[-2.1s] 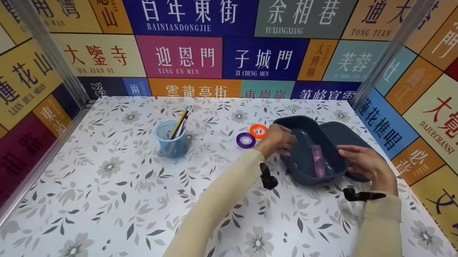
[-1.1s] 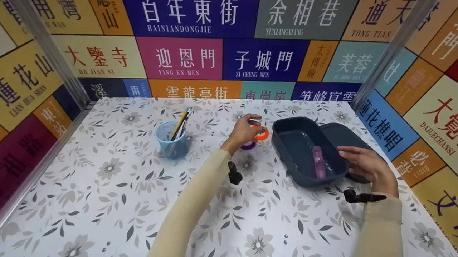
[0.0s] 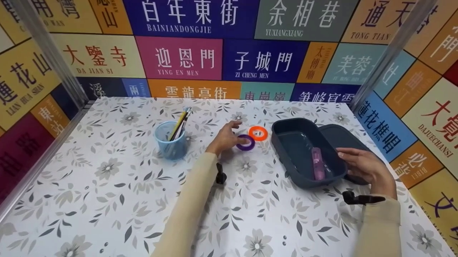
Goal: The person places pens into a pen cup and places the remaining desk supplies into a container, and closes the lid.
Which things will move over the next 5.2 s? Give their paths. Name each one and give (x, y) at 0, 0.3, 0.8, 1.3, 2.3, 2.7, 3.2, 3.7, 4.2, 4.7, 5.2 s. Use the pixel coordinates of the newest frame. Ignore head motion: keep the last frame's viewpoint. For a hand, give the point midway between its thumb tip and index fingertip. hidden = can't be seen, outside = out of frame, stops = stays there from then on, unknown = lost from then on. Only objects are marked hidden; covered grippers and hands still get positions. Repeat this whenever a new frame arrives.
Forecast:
purple tape roll: (245, 142) (246, 142) (246, 142) (247, 141) (252, 135) (262, 132) (274, 131) (289, 136) (299, 137) (304, 142) (301, 158)
left hand: (250, 128) (249, 129) (250, 135) (251, 136) (259, 131) (269, 129) (281, 129) (296, 132) (305, 134) (310, 139) (307, 130)

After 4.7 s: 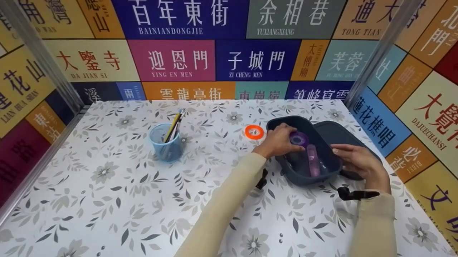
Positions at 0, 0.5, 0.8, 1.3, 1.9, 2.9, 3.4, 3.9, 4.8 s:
purple tape roll: (298, 140) (296, 156) stops
left hand: (304, 137) (301, 128) (285, 118) (266, 118) (257, 120) (257, 127) (259, 130) (259, 131) (259, 127)

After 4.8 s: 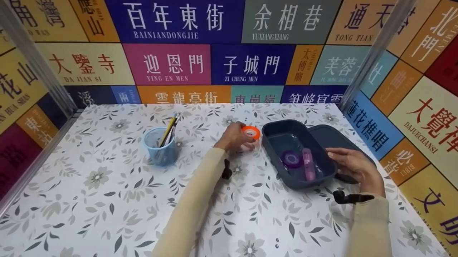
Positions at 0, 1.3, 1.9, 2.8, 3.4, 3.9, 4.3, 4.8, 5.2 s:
orange tape roll: (250, 133) (271, 126) (286, 131) (284, 145) (278, 145) stops
left hand: (255, 131) (275, 125) (289, 130) (290, 128) (282, 117) (270, 116) (263, 125) (264, 130) (270, 139)

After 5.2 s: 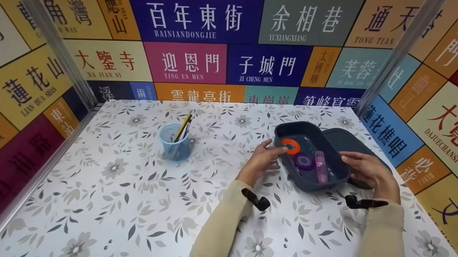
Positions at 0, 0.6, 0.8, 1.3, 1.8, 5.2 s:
left hand: (283, 140) (290, 146) stops
right hand: (342, 152) (343, 152) (344, 152) (343, 152) (342, 152) (387, 165)

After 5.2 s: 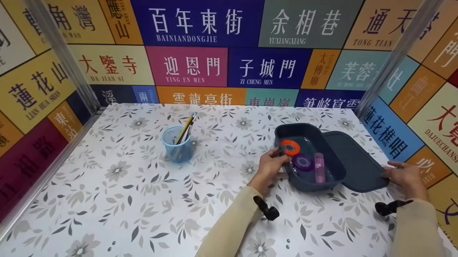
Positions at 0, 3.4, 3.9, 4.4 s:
dark blue container lid: (352, 161) hidden (327, 122) (316, 130)
left hand: (290, 149) (283, 132) (289, 126) (293, 130)

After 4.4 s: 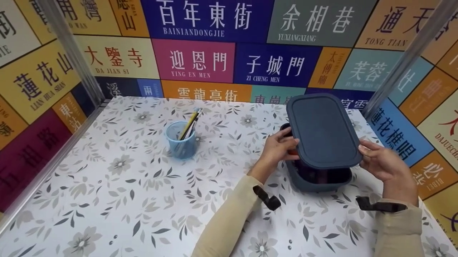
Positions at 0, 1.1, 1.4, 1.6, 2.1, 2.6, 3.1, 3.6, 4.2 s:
dark blue container lid: (323, 131) (316, 143) (315, 145) (315, 147) (315, 151) stops
left hand: (299, 130) (297, 141) (295, 143) (295, 146) (296, 151) (296, 154) (292, 142) stops
right hand: (361, 141) (347, 147) (346, 149) (346, 151) (346, 155) (345, 157) (343, 146) stops

